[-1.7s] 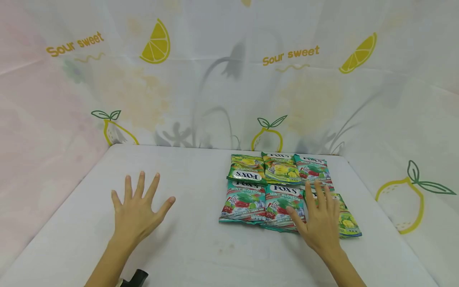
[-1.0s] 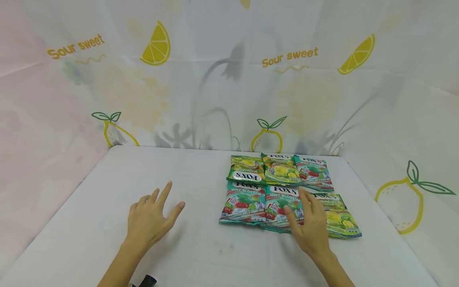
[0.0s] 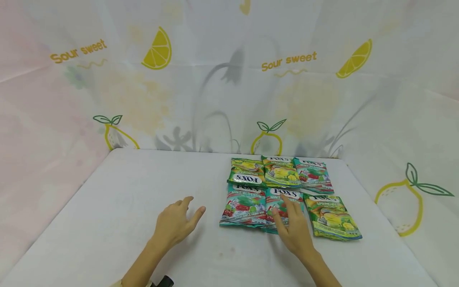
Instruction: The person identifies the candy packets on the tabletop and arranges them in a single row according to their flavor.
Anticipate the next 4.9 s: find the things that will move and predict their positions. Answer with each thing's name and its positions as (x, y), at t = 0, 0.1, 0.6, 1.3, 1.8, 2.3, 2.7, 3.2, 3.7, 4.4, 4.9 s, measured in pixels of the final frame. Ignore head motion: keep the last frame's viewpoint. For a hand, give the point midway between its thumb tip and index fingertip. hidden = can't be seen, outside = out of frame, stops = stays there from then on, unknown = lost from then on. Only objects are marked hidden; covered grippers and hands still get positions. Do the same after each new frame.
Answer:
teal Fox's mint candy packet: (245, 206) (245, 206) (245, 206) (245, 206) (245, 206) (245, 206) (246, 206) (245, 209) (242, 211) (235, 209) (228, 210)
left hand: (194, 205) (196, 207) (207, 211) (215, 215) (221, 221) (225, 218) (223, 218) (222, 221) (218, 223) (211, 222) (203, 223)
right hand: (273, 203) (272, 204) (265, 205) (259, 212) (258, 217) (257, 219) (256, 216) (255, 219) (251, 222) (243, 222) (235, 223)

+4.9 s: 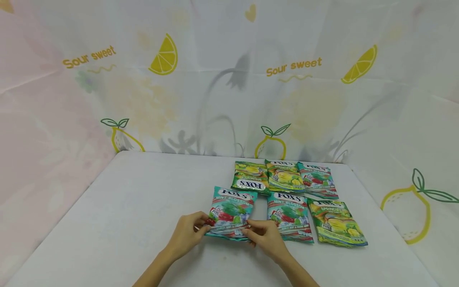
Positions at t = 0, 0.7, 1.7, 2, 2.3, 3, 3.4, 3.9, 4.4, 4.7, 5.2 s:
teal Fox's mint candy packet: (232, 214) (222, 213) (206, 211) (201, 210) (198, 209) (188, 207) (181, 207) (173, 207) (166, 206) (161, 205) (151, 203)
left hand: (207, 226) (197, 225) (180, 223) (174, 222) (171, 221) (160, 219) (153, 218) (144, 219) (137, 218) (131, 217) (120, 215)
right hand: (238, 227) (229, 225) (211, 224) (205, 223) (201, 222) (192, 221) (185, 220) (176, 220) (170, 219) (164, 217) (152, 213)

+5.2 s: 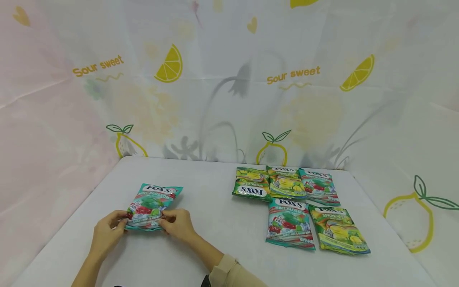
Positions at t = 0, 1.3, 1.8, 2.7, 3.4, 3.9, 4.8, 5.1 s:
teal Fox's mint candy packet: (153, 207) (132, 204) (124, 207) (119, 208) stops
left hand: (122, 220) (98, 214) (87, 218) (80, 221) (78, 222) (79, 224) (79, 226) (86, 219)
right hand: (154, 218) (133, 212) (126, 214) (123, 223) (121, 221) (124, 226) (128, 224) (133, 219)

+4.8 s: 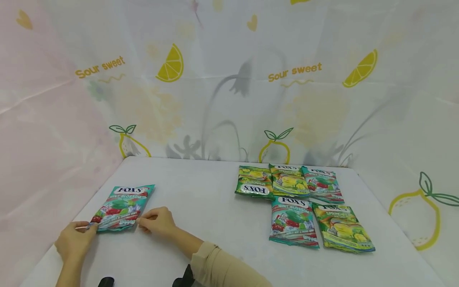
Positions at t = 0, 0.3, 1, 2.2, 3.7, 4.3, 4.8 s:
left hand: (84, 226) (91, 218) (132, 211) (175, 217) (203, 221) (208, 221) (211, 221)
right hand: (133, 223) (137, 219) (153, 219) (190, 218) (219, 217) (229, 217) (234, 219)

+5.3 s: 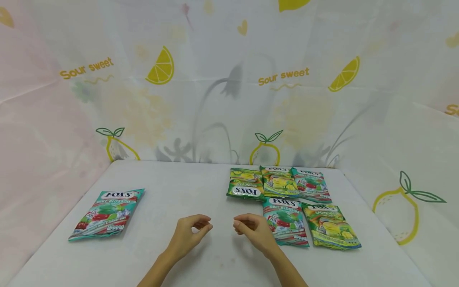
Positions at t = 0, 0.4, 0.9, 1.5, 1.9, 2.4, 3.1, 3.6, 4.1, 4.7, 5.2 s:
left hand: (207, 224) (209, 225) (217, 225) (227, 222) (233, 221) (240, 221) (247, 222) (254, 224) (259, 222) (261, 223) (261, 227)
right hand: (230, 222) (232, 221) (238, 223) (247, 223) (252, 223) (258, 223) (267, 220) (273, 220) (282, 219) (295, 218) (299, 219)

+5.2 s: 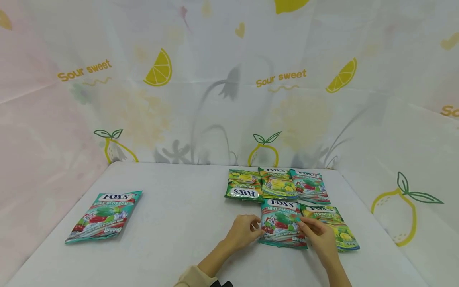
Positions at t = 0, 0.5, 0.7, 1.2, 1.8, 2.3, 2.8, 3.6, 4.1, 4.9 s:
teal Fox's mint candy packet: (282, 222) (282, 222) (282, 222) (282, 222) (281, 222) (282, 224) (281, 225) (280, 226) (278, 228) (273, 224)
left hand: (260, 228) (262, 234) (262, 234) (262, 236) (262, 238) (260, 238) (259, 236) (258, 235) (257, 235) (249, 230)
right hand: (297, 221) (299, 224) (300, 226) (298, 232) (297, 235) (295, 237) (295, 240) (291, 241) (290, 243) (282, 239)

